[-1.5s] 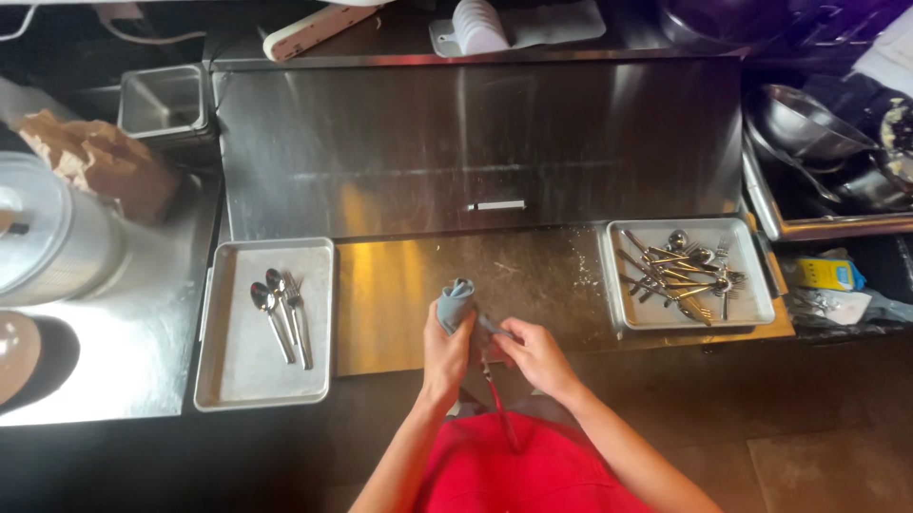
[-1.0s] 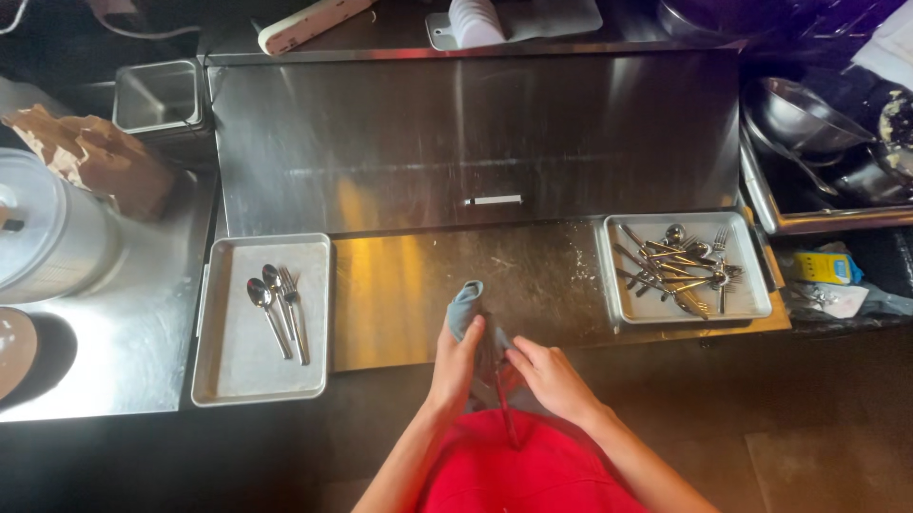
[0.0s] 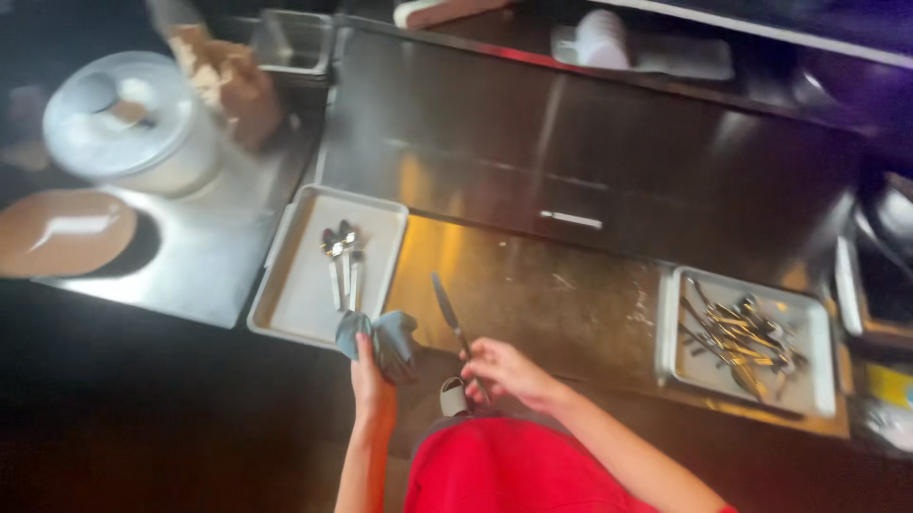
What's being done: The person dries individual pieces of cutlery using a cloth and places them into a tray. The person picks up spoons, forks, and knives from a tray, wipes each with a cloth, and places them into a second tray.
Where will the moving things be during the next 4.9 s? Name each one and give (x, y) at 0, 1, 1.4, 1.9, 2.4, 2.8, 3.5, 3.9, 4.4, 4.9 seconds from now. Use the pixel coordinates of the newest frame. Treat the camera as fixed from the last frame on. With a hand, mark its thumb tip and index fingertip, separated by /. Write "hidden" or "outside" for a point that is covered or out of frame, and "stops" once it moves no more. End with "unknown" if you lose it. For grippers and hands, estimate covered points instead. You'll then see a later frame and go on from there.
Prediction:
blue-gray cloth: (375, 339) (428, 346) (579, 357) (623, 353) (648, 373) (665, 380) (663, 382) (657, 380) (652, 377) (649, 375)
silver table knife: (459, 335) (364, 265) stops
left hand: (358, 335)/(380, 330) (440, 347)/(431, 329) (587, 366)/(587, 358) (631, 362)/(627, 357) (659, 382)/(652, 367) (677, 385)/(666, 370) (677, 386)/(667, 372) (671, 385)/(661, 371) (665, 382)/(657, 370) (661, 379)/(651, 366)
right hand: (468, 366)/(464, 361) (453, 353)/(437, 336) (592, 379)/(592, 371) (798, 397)/(788, 388) (760, 389)/(773, 401) (751, 390)/(767, 408) (744, 395)/(758, 399) (750, 392)/(749, 396) (731, 386)/(750, 392) (763, 381)/(760, 380)

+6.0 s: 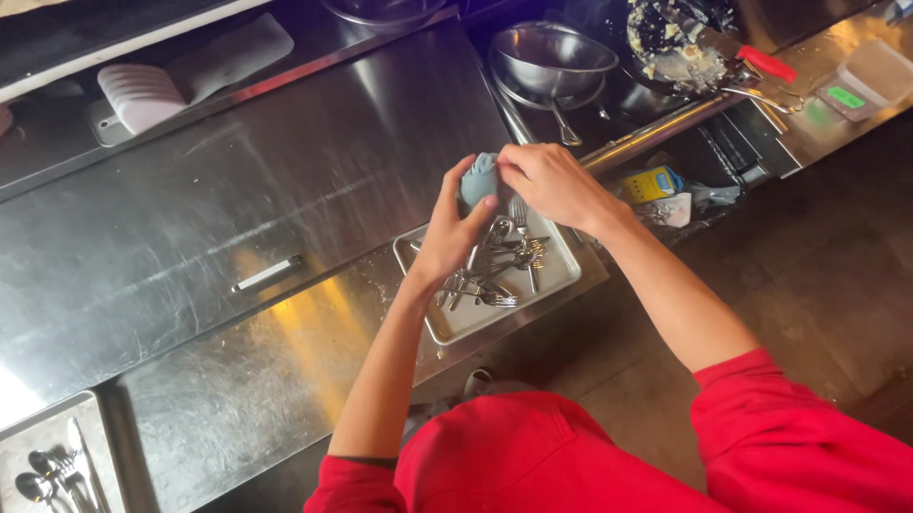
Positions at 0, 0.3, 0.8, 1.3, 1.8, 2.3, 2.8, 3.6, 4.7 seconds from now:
blue-gray cloth: (479, 182) (477, 184) (479, 222) (483, 258) (469, 267) (393, 303) (274, 406) (178, 386) (208, 419)
silver table knife: (481, 235) (481, 244) (487, 240) (505, 213) (498, 205) (407, 236) (297, 306) (204, 431) (206, 429)
left hand: (498, 201)/(475, 157) (502, 200)/(478, 164) (496, 237)/(475, 207) (499, 279)/(481, 246) (480, 287)/(464, 254) (410, 318)/(388, 290) (276, 416)/(287, 409) (198, 392)/(152, 367) (230, 428)/(207, 397)
right hand: (497, 168)/(503, 177) (492, 164)/(498, 171) (493, 160)/(494, 172) (509, 131)/(512, 144) (516, 114)/(522, 138) (405, 274)/(405, 266) (313, 332)/(311, 338) (232, 456)/(233, 468) (245, 445)/(270, 405)

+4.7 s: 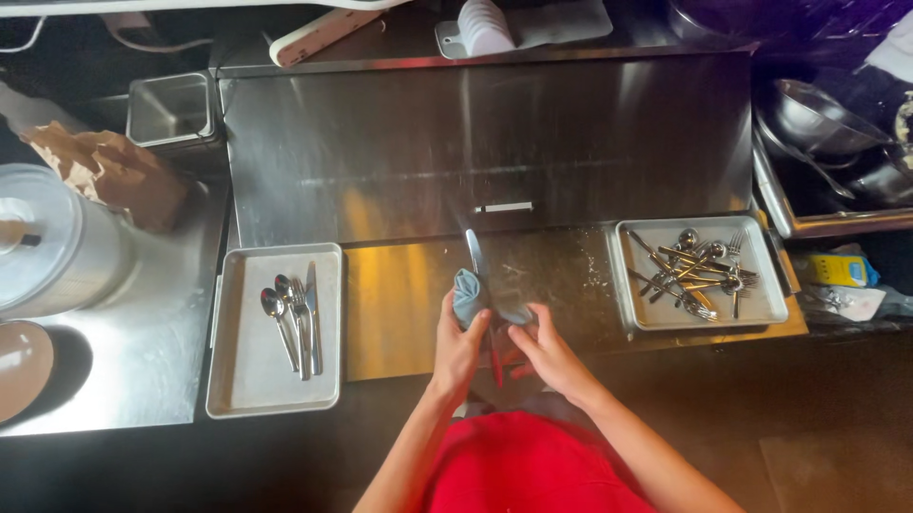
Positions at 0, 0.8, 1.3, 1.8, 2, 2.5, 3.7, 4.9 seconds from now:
blue-gray cloth: (469, 298) (498, 309) (508, 335) (495, 343) (454, 351) (375, 409) (552, 359) (622, 351)
silver table knife: (484, 302) (509, 314) (530, 298) (520, 294) (467, 294) (348, 319) (321, 315) (321, 315)
left hand: (489, 311)/(465, 281) (509, 331)/(490, 290) (520, 357)/(508, 320) (506, 360)/(491, 329) (464, 359)/(453, 338) (369, 411)/(367, 402) (562, 370)/(553, 356) (638, 359)/(621, 350)
right hand: (508, 329)/(518, 308) (520, 301)/(516, 293) (532, 266)/(526, 273) (526, 255)/(516, 262) (479, 280)/(463, 282) (347, 340)/(357, 346) (562, 373)/(553, 367) (707, 312)/(709, 312)

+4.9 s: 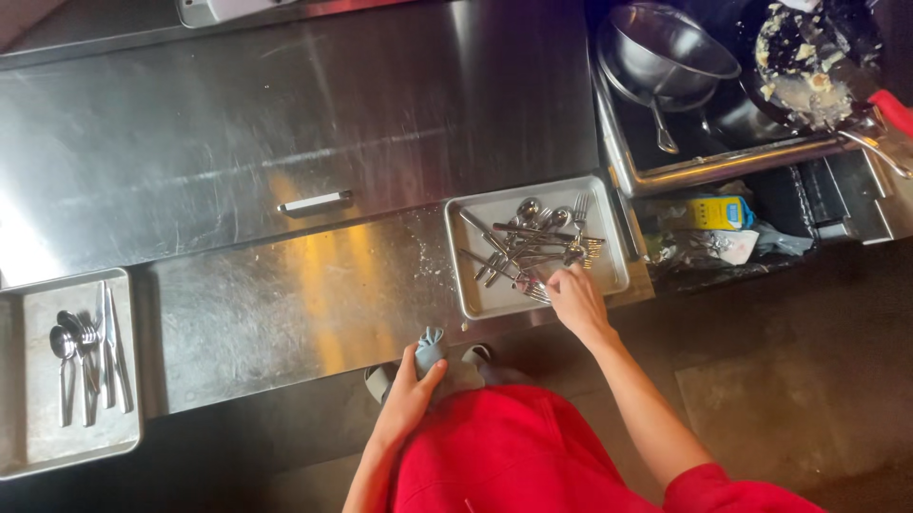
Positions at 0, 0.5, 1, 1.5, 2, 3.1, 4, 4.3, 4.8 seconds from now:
blue-gray cloth: (429, 353) (437, 349) (419, 328) (525, 194) (546, 168) (539, 155) (496, 252) (451, 278) (318, 325)
silver table knife: (501, 245) (510, 239) (535, 235) (524, 215) (522, 232) (516, 222) (526, 215) (480, 230) (325, 266)
left hand: (441, 362)/(435, 349) (448, 359)/(442, 344) (432, 337)/(424, 320) (532, 222)/(519, 175) (554, 190)/(541, 151) (556, 179)/(542, 144) (509, 276)/(498, 248) (463, 301)/(453, 273) (325, 341)/(314, 325)
right hand: (547, 287)/(551, 287) (558, 267)/(555, 269) (594, 224)/(588, 221) (565, 186)/(558, 186) (567, 174)/(558, 174) (562, 145)/(555, 141) (574, 124)/(568, 124) (513, 145)/(509, 146) (344, 335)/(339, 339)

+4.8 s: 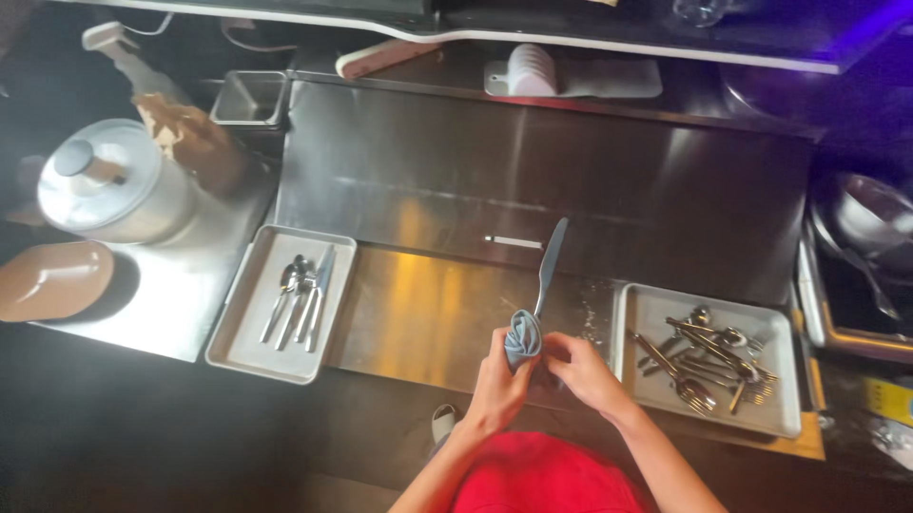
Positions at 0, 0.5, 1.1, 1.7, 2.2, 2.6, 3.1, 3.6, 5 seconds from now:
blue-gray cloth: (522, 341) (477, 341) (484, 350) (483, 286) (448, 246) (389, 320) (390, 353) (368, 326) (396, 370)
silver table knife: (542, 295) (504, 294) (559, 294) (502, 334) (487, 334) (478, 347) (404, 351) (396, 354) (328, 284)
left hand: (533, 355)/(523, 338) (484, 358)/(478, 338) (489, 370)/(486, 359) (497, 312)/(486, 271) (463, 261)/(441, 236) (398, 332)/(393, 321) (389, 357)/(397, 347) (379, 331)/(371, 319) (397, 375)/(398, 371)
right hand: (535, 358)/(530, 360) (500, 327)/(488, 325) (546, 317)/(538, 330) (501, 358)/(490, 366) (492, 357)/(481, 367) (478, 369)/(469, 377) (404, 383)/(405, 384) (396, 382)/(398, 388) (426, 391)/(416, 387)

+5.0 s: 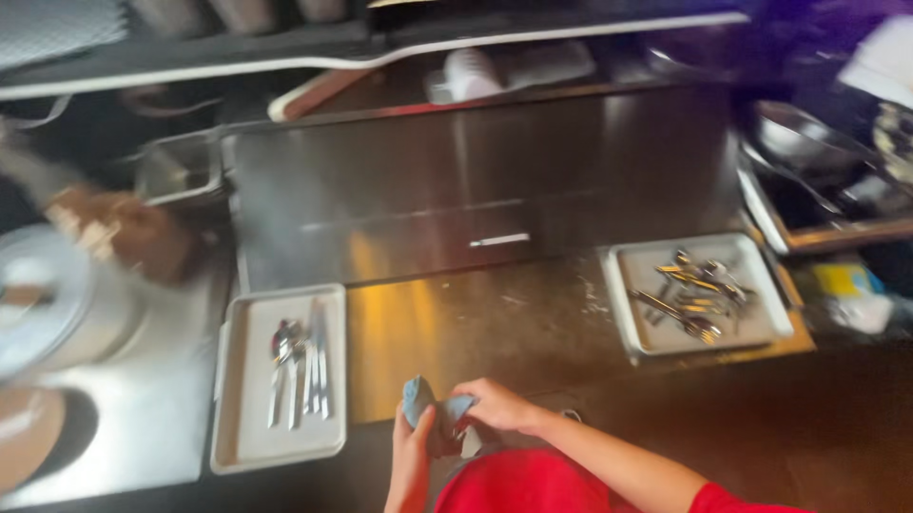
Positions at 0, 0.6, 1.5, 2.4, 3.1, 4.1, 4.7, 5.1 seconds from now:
blue-gray cloth: (427, 406) (586, 379) (612, 374) (642, 358) (758, 228) (722, 295) (652, 259) (632, 282)
silver spoon: hidden (715, 282) (715, 282) (717, 275) (793, 250) (775, 259) (685, 268) (658, 290)
left hand: (430, 410)/(428, 406) (596, 386)/(591, 378) (629, 386)/(612, 373) (659, 366)/(647, 359) (792, 249)/(760, 222) (743, 310)/(733, 302) (679, 270)/(664, 254) (654, 292)/(639, 273)
right hand: (464, 416)/(453, 415) (614, 401)/(600, 391) (731, 305)/(740, 292) (739, 276)/(732, 276) (781, 219)/(768, 227) (758, 219)/(757, 230) (704, 255)/(683, 230) (657, 311)/(652, 303)

